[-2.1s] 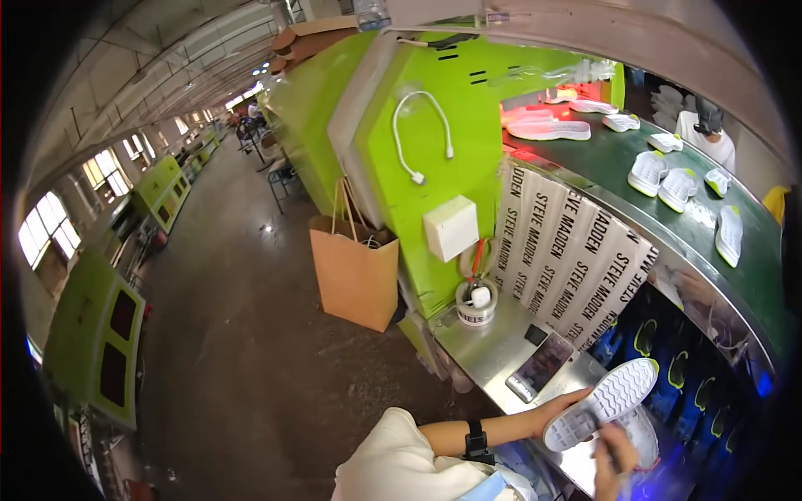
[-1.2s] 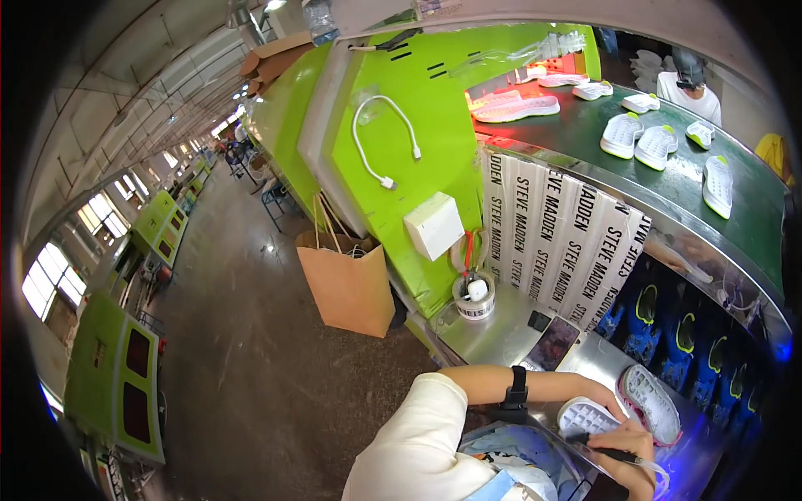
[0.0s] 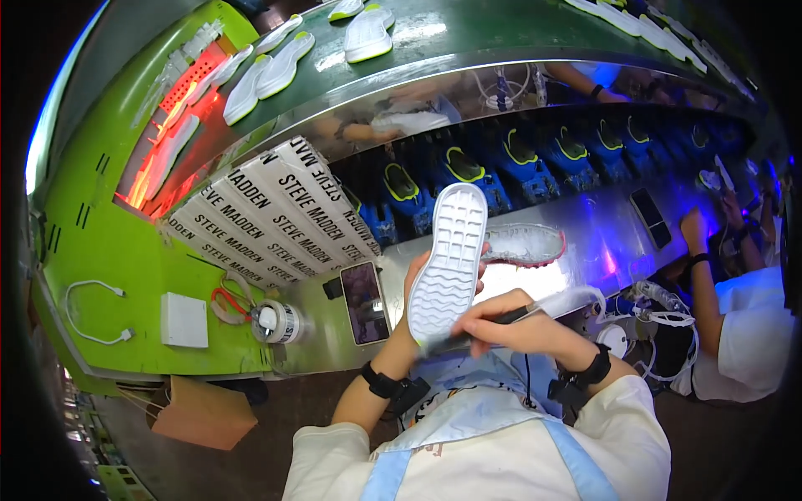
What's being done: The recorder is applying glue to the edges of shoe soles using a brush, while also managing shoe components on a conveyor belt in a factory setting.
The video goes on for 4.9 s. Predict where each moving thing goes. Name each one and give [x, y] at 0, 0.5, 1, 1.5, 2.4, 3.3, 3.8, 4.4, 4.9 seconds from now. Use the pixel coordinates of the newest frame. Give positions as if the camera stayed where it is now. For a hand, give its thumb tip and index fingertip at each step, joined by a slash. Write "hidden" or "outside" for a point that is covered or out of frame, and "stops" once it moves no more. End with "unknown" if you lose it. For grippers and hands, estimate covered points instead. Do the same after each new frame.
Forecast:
black glue brush with tube: [489, 323] [506, 328] [555, 270] [564, 270] [570, 253] [556, 237] [551, 267] [496, 300] [485, 347]
white sole with lime toe: [449, 266] [488, 294] [222, 146] [151, 183] [197, 137] [161, 158] stops
white sole with lime toe: [247, 90] [247, 90] [247, 90] [247, 90] [247, 90] [217, 106] [284, 237] [463, 287] [488, 285]
left hand: [428, 250]/[471, 241] [491, 274]/[509, 284] [238, 152]/[266, 129] [186, 133]/[178, 136] [191, 158]/[172, 169] [219, 113]/[207, 124] [244, 263]/[273, 239] [432, 286]/[463, 278] [462, 274]/[487, 277]
right hand: [472, 329]/[460, 333] [503, 337]/[493, 335] [576, 262]/[549, 267] [572, 256]/[553, 262] [593, 241]/[575, 246] [577, 236]/[565, 230] [548, 271]/[546, 260] [482, 309]/[479, 289] [480, 357]/[463, 352]

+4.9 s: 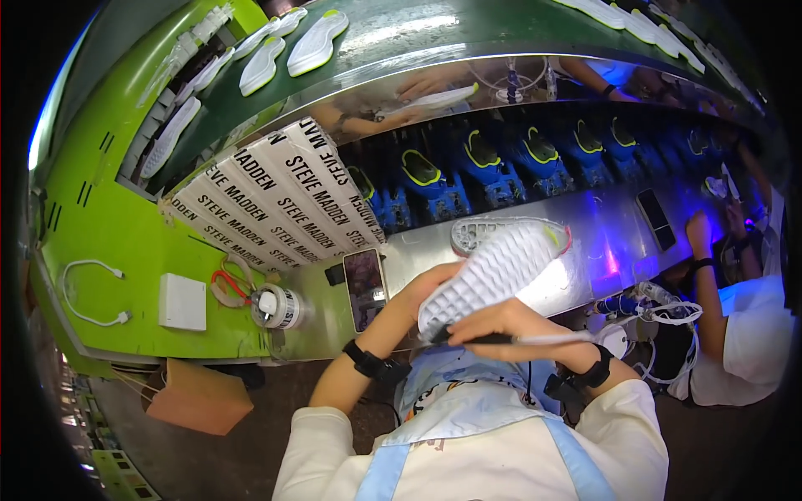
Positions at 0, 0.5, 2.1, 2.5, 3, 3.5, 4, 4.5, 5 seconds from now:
black glue brush with tube: [486, 338] [516, 304] [536, 311] [583, 280] [560, 244] [549, 275] [511, 268] [476, 317] [510, 345]
white sole with lime toe: [491, 276] [474, 266] [484, 287] [261, 139] [167, 138] stops
white sole with lime toe: [262, 65] [262, 65] [262, 65] [262, 65] [240, 93] [331, 216] [466, 279] [447, 253] [466, 318]
left hand: [465, 264]/[490, 269] [445, 261]/[488, 250] [485, 258]/[499, 272] [283, 132]/[329, 115] [224, 107]/[212, 107] [303, 252]/[333, 222] [430, 279]/[467, 274] [411, 254]/[451, 246] [476, 297]/[484, 307]
right hand: [480, 349]/[463, 343] [511, 321]/[501, 305] [540, 315]/[532, 317] [599, 269]/[569, 278] [554, 255]/[557, 231] [542, 287]/[535, 263] [491, 283]/[491, 264] [463, 328]/[450, 314] [512, 354]/[494, 350]

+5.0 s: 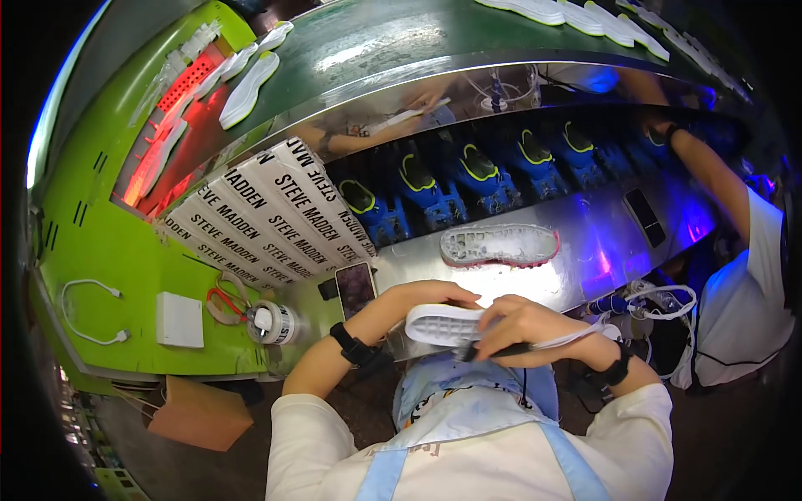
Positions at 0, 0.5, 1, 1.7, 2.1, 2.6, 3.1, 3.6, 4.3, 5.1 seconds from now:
black glue brush with tube: [501, 349] [463, 334] [494, 330] [567, 309] [565, 271] [554, 264] [507, 275] [468, 322] [514, 320] [484, 322]
white sole with lime toe: [457, 326] [454, 270] [456, 261] [477, 298] [175, 146] [159, 163] stops
white sole with lime toe: [248, 89] [248, 89] [248, 89] [248, 89] [248, 89] [224, 109] [451, 282] [429, 267] [459, 302] [448, 257]
left hand: [467, 305]/[475, 314] [425, 272]/[466, 253] [431, 256]/[481, 246] [483, 279]/[503, 280] [188, 166]/[209, 138] [218, 119]/[214, 120] [421, 285]/[458, 275] [400, 273]/[437, 257] [459, 271]/[483, 292] [422, 256]/[471, 247]
right hand: [504, 358]/[486, 355] [458, 337]/[450, 328] [471, 344]/[460, 345] [543, 311]/[537, 314] [579, 258]/[558, 271] [546, 272]/[543, 251] [497, 287]/[493, 268] [457, 333]/[448, 316] [507, 337]/[494, 320] [469, 331]/[461, 326]

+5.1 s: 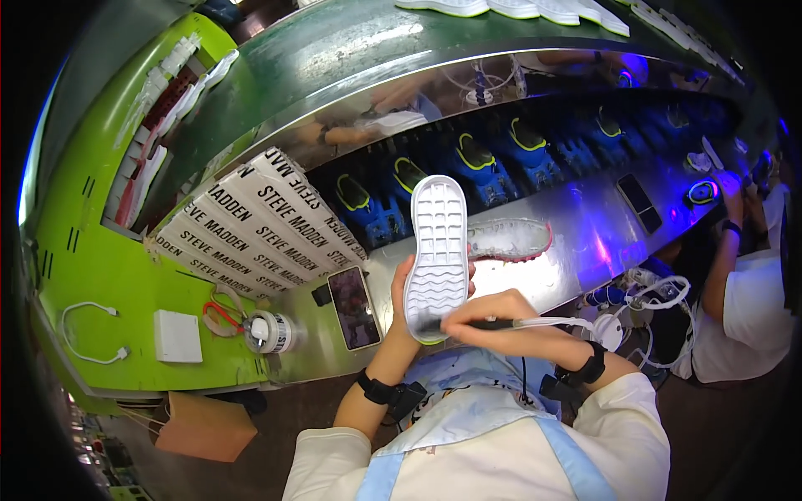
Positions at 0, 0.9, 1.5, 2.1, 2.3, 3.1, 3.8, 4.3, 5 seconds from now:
black glue brush with tube: [476, 324] [517, 310] [534, 268] [581, 261] [572, 264] [491, 276] [451, 340] [483, 351] [469, 295]
white sole with lime toe: [437, 258] [463, 292] [157, 171] [139, 190] stops
white sole with lime toe: [441, 5] [441, 5] [441, 5] [390, 2] [399, 16] [453, 292] [421, 259] [449, 327] [433, 279]
left hand: [411, 259]/[461, 247] [468, 263]/[482, 279] [171, 183]/[180, 147] [444, 29]/[436, 18] [381, 42]/[373, 40] [422, 288]/[460, 283] [398, 265]/[439, 255] [468, 294]/[477, 312] [412, 275]/[440, 253]
right hand: [462, 334]/[453, 329] [510, 320]/[502, 320] [546, 251]/[523, 264] [575, 270]/[578, 251] [565, 272]/[565, 253] [482, 290]/[476, 282] [450, 343]/[436, 331] [491, 356]/[476, 355] [463, 304]/[455, 292]

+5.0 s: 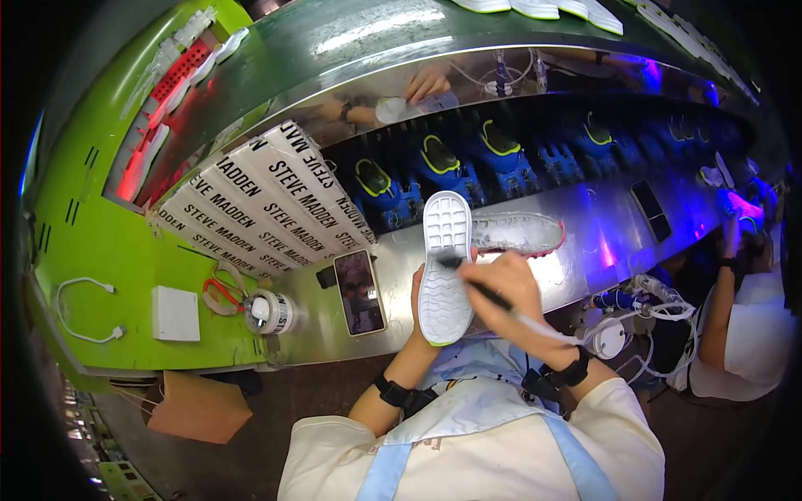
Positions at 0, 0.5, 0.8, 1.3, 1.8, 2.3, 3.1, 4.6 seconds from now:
black glue brush with tube: [481, 287] [479, 317] [509, 335] [546, 311] [595, 259] [586, 260] [580, 237] [522, 290]
white sole with lime toe: [445, 268] [454, 247] [496, 280] [484, 295] [230, 68] stops
white sole with lime toe: [480, 4] [480, 4] [480, 4] [480, 4] [480, 4] [420, 6] [428, 192] [484, 285]
left hand: [422, 263]/[451, 243] [426, 244]/[476, 240] [479, 256]/[508, 263] [492, 267]/[505, 274] [407, 30]/[437, 20] [403, 6]/[393, 15] [368, 199]/[410, 174] [444, 259]/[486, 257]
right hand: [474, 296]/[468, 283] [471, 318]/[462, 324] [487, 338]/[480, 337] [529, 316]/[524, 317] [625, 250]/[591, 252] [586, 274]/[586, 253] [589, 254]/[584, 232] [517, 309]/[508, 292]

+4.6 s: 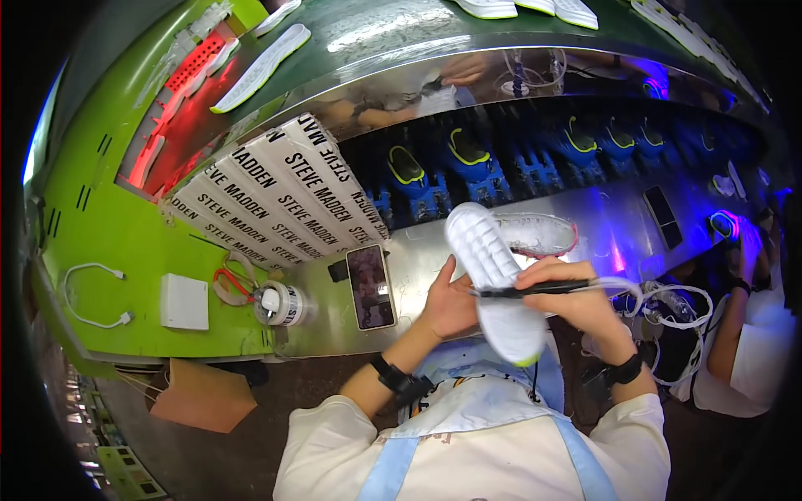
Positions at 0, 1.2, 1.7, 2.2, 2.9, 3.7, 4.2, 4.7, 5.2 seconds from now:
black glue brush with tube: [533, 289] [514, 320] [538, 312] [608, 271] [592, 245] [472, 337] [490, 342] [514, 281] [460, 333]
white sole with lime toe: [495, 283] [507, 258] [501, 289] [318, 70] [256, 74] stops
white sole with lime toe: [484, 6] [484, 6] [484, 6] [484, 6] [397, 24] [457, 252] [499, 299] [467, 268] [452, 246]
left hand: [456, 256]/[499, 255] [485, 243]/[519, 253] [511, 267]/[524, 274] [356, 84]/[397, 61] [376, 42]/[367, 31] [425, 263]/[460, 252] [488, 260]/[504, 270] [434, 266]/[477, 250] [419, 245]/[464, 227]
right hand: [527, 308]/[519, 291] [502, 330]/[493, 329] [534, 322]/[528, 322] [633, 267]/[603, 274] [588, 255]/[590, 233] [465, 330]/[454, 310] [485, 349]/[467, 339] [498, 299]/[492, 283] [460, 342]/[446, 330]

